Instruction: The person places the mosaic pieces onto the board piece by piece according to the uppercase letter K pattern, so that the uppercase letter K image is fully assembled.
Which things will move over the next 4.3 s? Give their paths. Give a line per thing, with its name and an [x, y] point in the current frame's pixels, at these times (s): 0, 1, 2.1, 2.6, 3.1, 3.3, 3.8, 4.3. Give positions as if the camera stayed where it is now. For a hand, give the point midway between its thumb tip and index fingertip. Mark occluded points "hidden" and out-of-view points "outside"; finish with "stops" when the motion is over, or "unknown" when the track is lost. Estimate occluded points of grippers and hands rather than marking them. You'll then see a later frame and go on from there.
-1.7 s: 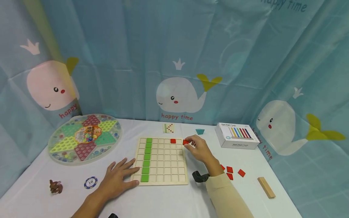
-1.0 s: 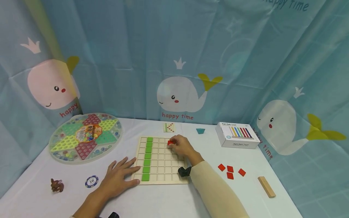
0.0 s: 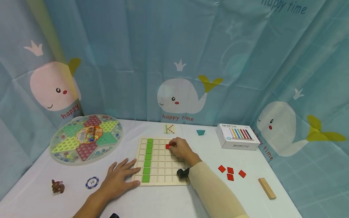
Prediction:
red square mosaic tile: hidden hidden [215, 182] [215, 182] [213, 177] [213, 174] [212, 163] [205, 153]
right hand: [165, 147] [173, 142] [213, 167] [210, 181] [208, 180] [208, 177] [208, 166] [200, 155]

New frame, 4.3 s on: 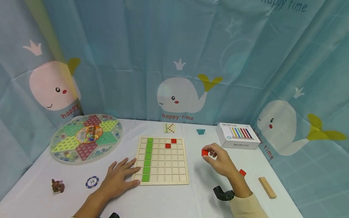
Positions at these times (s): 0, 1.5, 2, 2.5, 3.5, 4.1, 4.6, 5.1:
red square mosaic tile: [205, 153] [167, 145] [162, 149] stops
right hand: [199, 155] [160, 147] [157, 151] [156, 151] [167, 147] [204, 153] [219, 161] [219, 167]

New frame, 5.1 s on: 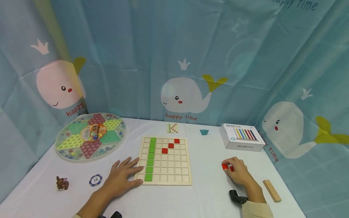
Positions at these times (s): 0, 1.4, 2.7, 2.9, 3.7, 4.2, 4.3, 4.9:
red square mosaic tile: [225, 167] [217, 152] [177, 143] [172, 144] [159, 153] [158, 155] stops
right hand: [222, 168] [214, 154] [172, 145] [167, 146] [154, 155] [153, 157] [153, 157] [158, 155]

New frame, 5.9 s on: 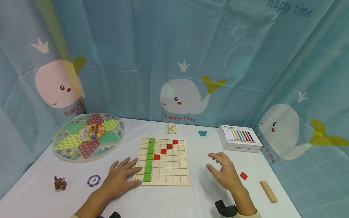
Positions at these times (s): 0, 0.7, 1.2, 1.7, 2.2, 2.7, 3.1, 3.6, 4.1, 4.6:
red square mosaic tile: [244, 176] [244, 176] [244, 176] [244, 175] [248, 172] [243, 164] [230, 159] [210, 153] [184, 151] [168, 152]
right hand: [204, 162] [233, 166] [240, 173] [241, 177] [245, 173] [240, 164] [227, 161] [205, 155] [178, 152] [163, 154]

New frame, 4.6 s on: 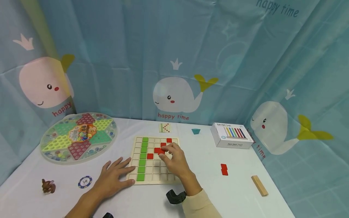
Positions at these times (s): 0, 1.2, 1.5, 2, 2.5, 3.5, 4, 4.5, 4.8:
red square mosaic tile: [161, 151] [157, 162] stops
red square mosaic tile: [225, 173] [225, 173] [225, 173] [225, 173] [225, 173] [226, 173] [227, 173] [228, 168] [226, 165]
right hand: [156, 153] [151, 163] [154, 162] [176, 157] [209, 161] [221, 169] [224, 176] [225, 170] [222, 167]

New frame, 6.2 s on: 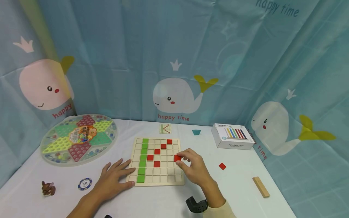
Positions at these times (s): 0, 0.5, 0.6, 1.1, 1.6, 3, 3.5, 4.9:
red square mosaic tile: [178, 158] [166, 165] [165, 166] [164, 171] stops
red square mosaic tile: [222, 166] [222, 166] [222, 166] [222, 166] [222, 166] [222, 166] [224, 165] [207, 158]
right hand: [172, 160] [160, 167] [160, 169] [159, 172] [164, 166] [220, 164] [220, 167] [201, 160]

